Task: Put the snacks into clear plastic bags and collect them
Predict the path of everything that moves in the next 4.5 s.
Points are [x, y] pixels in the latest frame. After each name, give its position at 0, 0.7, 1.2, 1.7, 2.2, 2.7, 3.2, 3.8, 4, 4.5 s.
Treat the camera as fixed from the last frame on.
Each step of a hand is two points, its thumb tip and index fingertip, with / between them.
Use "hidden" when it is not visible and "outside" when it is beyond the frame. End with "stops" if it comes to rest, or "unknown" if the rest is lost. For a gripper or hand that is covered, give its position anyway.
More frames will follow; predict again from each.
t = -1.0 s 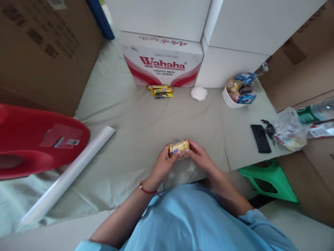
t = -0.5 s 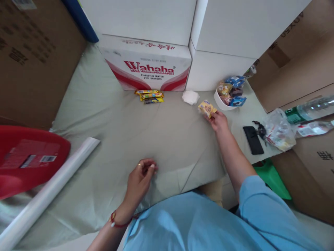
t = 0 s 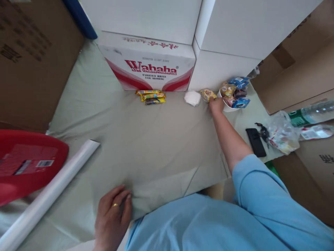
clear plastic bag: hidden hidden hidden [198, 99] [187, 145] [173, 144] [172, 142] [185, 150] [188, 147] [186, 147]
folded whitish plastic bag: hidden hidden hidden [199, 98] [190, 146] [195, 144] [195, 122] stops
left hand: [130, 196]/[131, 192] [129, 195]/[132, 192] [130, 195]/[133, 191] [133, 186]/[136, 184] [179, 153]/[177, 141] [172, 145]/[170, 148] [173, 146]/[169, 146] [170, 148]/[166, 141] [184, 161]/[181, 153] [170, 152]/[167, 151]
right hand: [212, 98]/[214, 98] [227, 109]/[226, 101] [206, 103]/[203, 101] [200, 102]/[200, 104] [196, 148]/[196, 149] [197, 140]/[201, 144] [175, 148]/[178, 132] [194, 141]/[196, 143] [187, 142]/[190, 142] [201, 140]/[203, 136]

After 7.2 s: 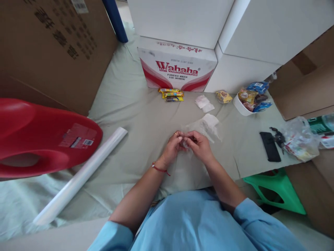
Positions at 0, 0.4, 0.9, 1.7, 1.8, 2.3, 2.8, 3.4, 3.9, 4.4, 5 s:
clear plastic bag: [201, 132] [194, 138] [193, 151] [187, 136] [185, 134] [183, 138] [184, 139] [183, 142] [185, 146] stops
left hand: [184, 137]/[185, 138] [177, 133]/[173, 136] [168, 160]/[166, 144] [172, 139]/[169, 131] [170, 141]/[167, 130] [165, 159]/[165, 149] [183, 139]/[184, 133] [174, 140]/[171, 128] unknown
right hand: [184, 138]/[184, 139] [212, 154]/[212, 157] [214, 141]/[214, 136] [204, 127]/[204, 123] [211, 126]/[211, 120] [168, 160]/[163, 153] [167, 163]/[162, 154] [192, 136]/[190, 127] [199, 132]/[196, 128] [176, 101]/[177, 99] [174, 103]/[172, 97]

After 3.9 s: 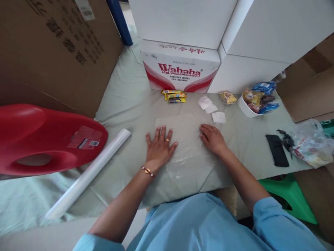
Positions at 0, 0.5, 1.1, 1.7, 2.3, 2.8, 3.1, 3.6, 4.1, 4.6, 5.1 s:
bunch of yellow snack bars: [174, 97] [172, 97] [171, 98] [178, 105] [186, 140] [188, 141] [187, 136] [190, 139] [186, 141] [185, 143] [189, 143]
right hand: [201, 134]/[199, 130] [179, 103]/[180, 100] [177, 104]/[175, 98] [183, 110]/[183, 105] [193, 145]/[189, 138] [193, 149]/[190, 144] [192, 136]/[190, 133] [193, 145]/[193, 138] [188, 139]/[186, 136] [189, 145]/[184, 136] [214, 161]/[210, 161]

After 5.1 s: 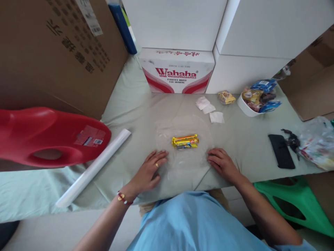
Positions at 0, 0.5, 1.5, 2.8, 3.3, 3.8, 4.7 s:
bunch of yellow snack bars: [185, 142] [185, 142] [185, 142] [184, 140] [185, 141] [182, 139] [178, 140]
clear plastic bag: [185, 146] [183, 140] [184, 135] [185, 140] [188, 140] [190, 138] [179, 139]
left hand: [160, 172]/[171, 161] [159, 148]/[160, 151] [183, 147]/[189, 140] [161, 146]/[161, 155] [169, 144]/[167, 144] [176, 143]/[177, 141] [181, 154]/[185, 143]
right hand: [211, 160]/[207, 160] [203, 134]/[204, 137] [181, 120]/[180, 121] [188, 150]/[185, 140] [212, 139]/[209, 138] [183, 147]/[175, 144] [181, 137]/[179, 140]

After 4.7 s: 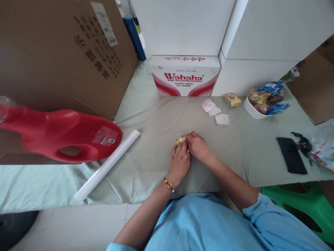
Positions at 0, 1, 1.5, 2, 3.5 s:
bunch of yellow snack bars: [184, 142] [187, 145] [197, 155] [256, 128] [221, 101]
clear plastic bag: [184, 141] [187, 145] [197, 154] [256, 128] [221, 101]
folded whitish plastic bag: [222, 119] [222, 119] [222, 119] [222, 119] [205, 104]
stack of folded plastic bags: [211, 107] [211, 107] [211, 107] [211, 107] [203, 102]
left hand: [186, 155]/[190, 144] [183, 151]/[181, 145] [191, 157]/[188, 154] [153, 175]/[152, 172] [152, 176]/[154, 172]
right hand: [187, 139]/[184, 141] [190, 139]/[189, 147] [203, 153]/[199, 146] [258, 125]/[258, 121] [208, 106]/[209, 100]

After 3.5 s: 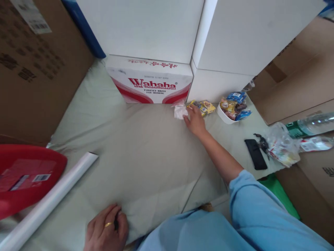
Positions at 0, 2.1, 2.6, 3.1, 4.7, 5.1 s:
white bowl of snacks: [233, 109] [248, 91] [248, 98] [247, 98] [248, 100] [248, 100]
translucent pink bowl: hidden hidden hidden hidden [146, 124] [153, 106]
pile of assorted snack packets: hidden hidden hidden hidden [144, 121] [157, 110]
right hand: [185, 115]/[185, 108] [241, 97]/[239, 96] [243, 110]/[242, 106] [240, 107]/[241, 104] [227, 159]/[225, 158] [228, 159]/[224, 158]

